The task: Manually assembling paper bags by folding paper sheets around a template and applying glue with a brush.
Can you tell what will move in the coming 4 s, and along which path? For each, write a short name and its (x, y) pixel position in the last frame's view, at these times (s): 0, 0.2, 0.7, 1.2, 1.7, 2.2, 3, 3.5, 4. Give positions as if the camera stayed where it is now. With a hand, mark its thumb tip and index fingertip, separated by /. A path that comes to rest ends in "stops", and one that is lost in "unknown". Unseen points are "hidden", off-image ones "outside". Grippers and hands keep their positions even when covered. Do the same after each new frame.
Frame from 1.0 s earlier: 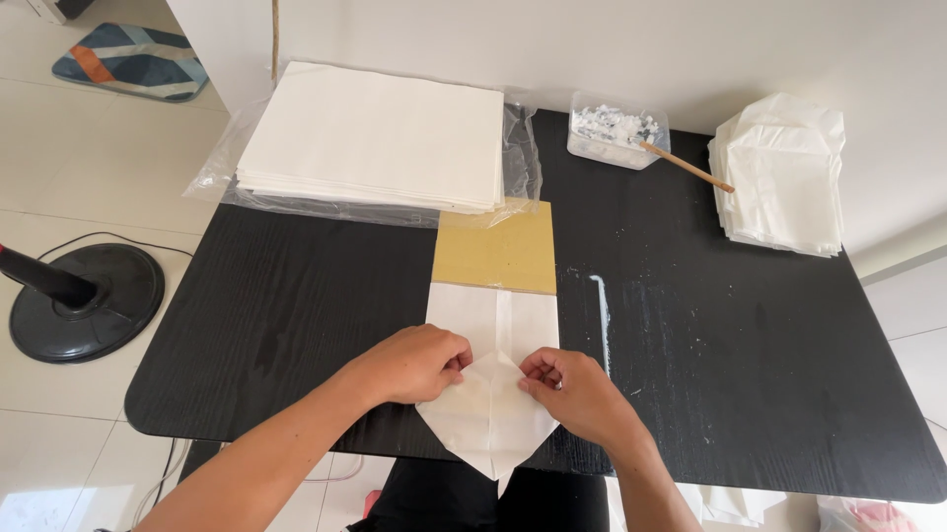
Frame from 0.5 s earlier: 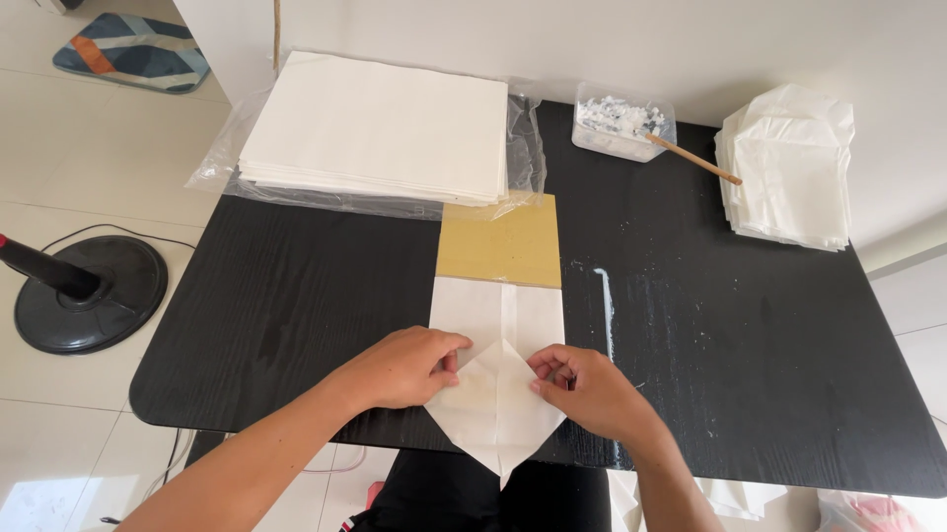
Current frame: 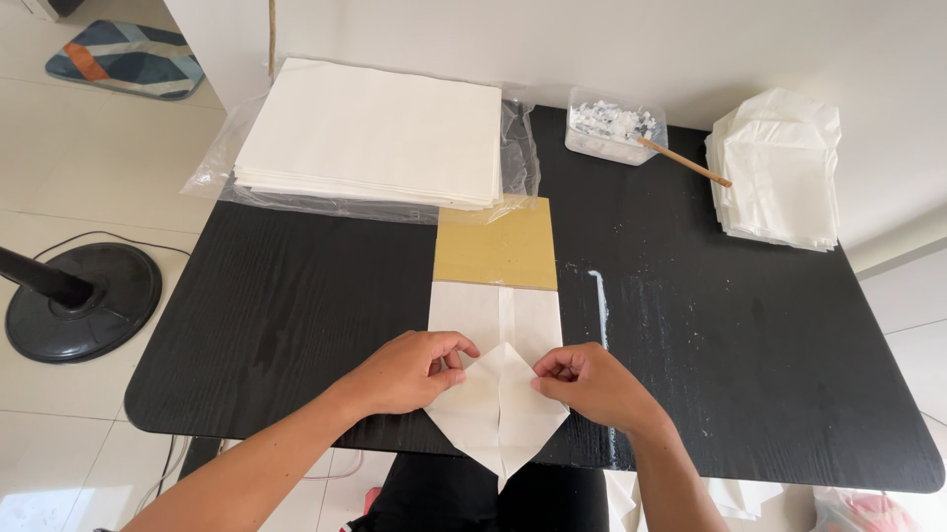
partly folded white paper bag: (497, 371) (495, 368) (493, 365) (496, 364) (496, 362) (496, 362) (497, 357) (500, 353) (496, 346)
left hand: (456, 376)/(471, 360) (454, 370)/(471, 352) (473, 382)/(488, 378) (450, 405)/(496, 403) (465, 443)/(498, 402) (478, 453)/(494, 410) (495, 403)/(498, 356) (499, 399)/(499, 346) (496, 389)/(491, 334)
right hand: (536, 388)/(530, 387) (533, 382)/(525, 381) (528, 385)/(515, 380) (519, 415)/(502, 409) (533, 461)/(503, 411) (513, 458)/(505, 439) (509, 406)/(523, 406) (510, 397)/(528, 401) (506, 386)/(524, 386)

